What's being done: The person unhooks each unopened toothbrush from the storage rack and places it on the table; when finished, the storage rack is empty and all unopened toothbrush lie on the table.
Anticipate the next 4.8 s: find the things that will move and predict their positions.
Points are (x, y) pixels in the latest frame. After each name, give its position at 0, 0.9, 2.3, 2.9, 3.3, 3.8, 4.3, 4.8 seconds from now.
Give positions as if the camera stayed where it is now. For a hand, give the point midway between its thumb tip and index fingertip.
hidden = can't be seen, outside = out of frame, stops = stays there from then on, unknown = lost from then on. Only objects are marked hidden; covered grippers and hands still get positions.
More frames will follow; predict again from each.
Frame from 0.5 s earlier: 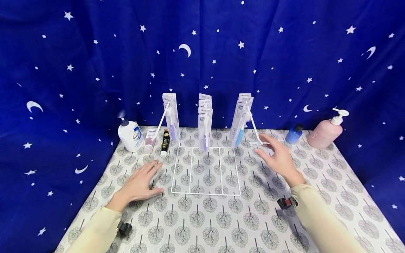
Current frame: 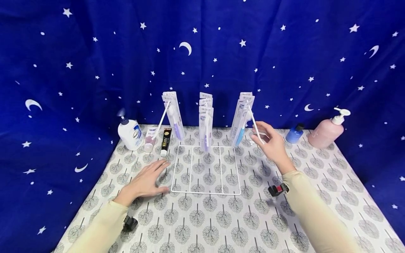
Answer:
packaged blue toothbrush: (242, 125) (241, 124) (240, 124) (244, 127) (245, 130) (247, 134) (249, 143) (252, 153)
right hand: (261, 130) (252, 124) (251, 127) (255, 129) (257, 132) (258, 137) (261, 144) (266, 154)

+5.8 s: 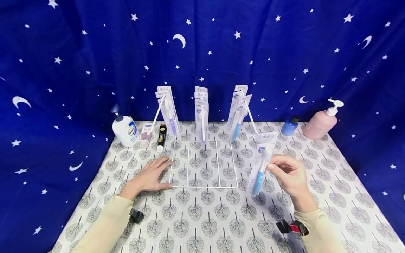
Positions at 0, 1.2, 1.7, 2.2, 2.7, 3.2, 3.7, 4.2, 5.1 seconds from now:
packaged blue toothbrush: (262, 164) (250, 169) (248, 170) (246, 172) (244, 173) stops
right hand: (275, 164) (261, 160) (258, 159) (254, 160) (252, 161) (253, 163) (254, 160) (255, 140) (251, 115)

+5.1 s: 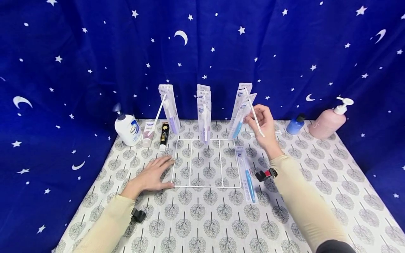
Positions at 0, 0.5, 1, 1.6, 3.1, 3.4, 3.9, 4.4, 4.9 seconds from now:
packaged blue toothbrush: (242, 117) (242, 120) (244, 126) (246, 134) (255, 161) (258, 168) (263, 178) (277, 181) (275, 171)
right hand: (256, 114) (256, 116) (258, 118) (262, 124) (272, 148) (275, 154) (281, 163) (295, 167) (291, 158)

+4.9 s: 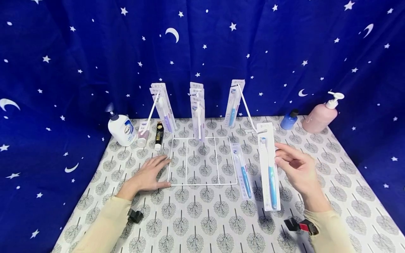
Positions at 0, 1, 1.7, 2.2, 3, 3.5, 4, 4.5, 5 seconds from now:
packaged blue toothbrush: (269, 167) (257, 167) (255, 169) stops
right hand: (284, 153) (266, 154) (264, 156) (266, 155) (260, 134) (253, 122) (249, 107) (245, 102) (243, 104)

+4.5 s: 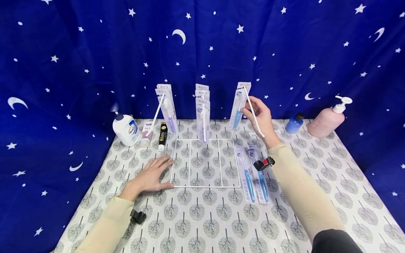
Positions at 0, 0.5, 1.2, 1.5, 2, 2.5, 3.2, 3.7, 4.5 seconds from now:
packaged blue toothbrush: (239, 107) (239, 108) (241, 114) (241, 117) (244, 122) (247, 128) (249, 140) (253, 150) (258, 164)
right hand: (251, 104) (249, 106) (252, 111) (254, 113) (257, 118) (260, 124) (263, 135) (267, 147) (272, 160)

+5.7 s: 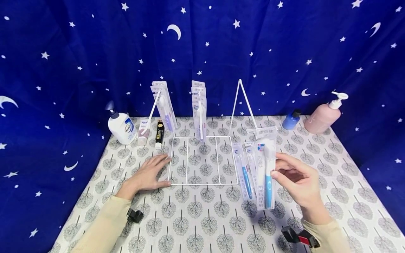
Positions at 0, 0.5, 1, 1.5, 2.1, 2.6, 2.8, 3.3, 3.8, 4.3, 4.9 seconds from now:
packaged blue toothbrush: (266, 168) (283, 158) (283, 160) (273, 168) (269, 169) (269, 169) (268, 170) (268, 170) (268, 171) (269, 175) (269, 175)
right hand: (282, 165) (300, 154) (297, 153) (283, 158) (278, 160) (278, 160) (278, 161) (277, 161) (277, 162) (278, 159) (255, 145)

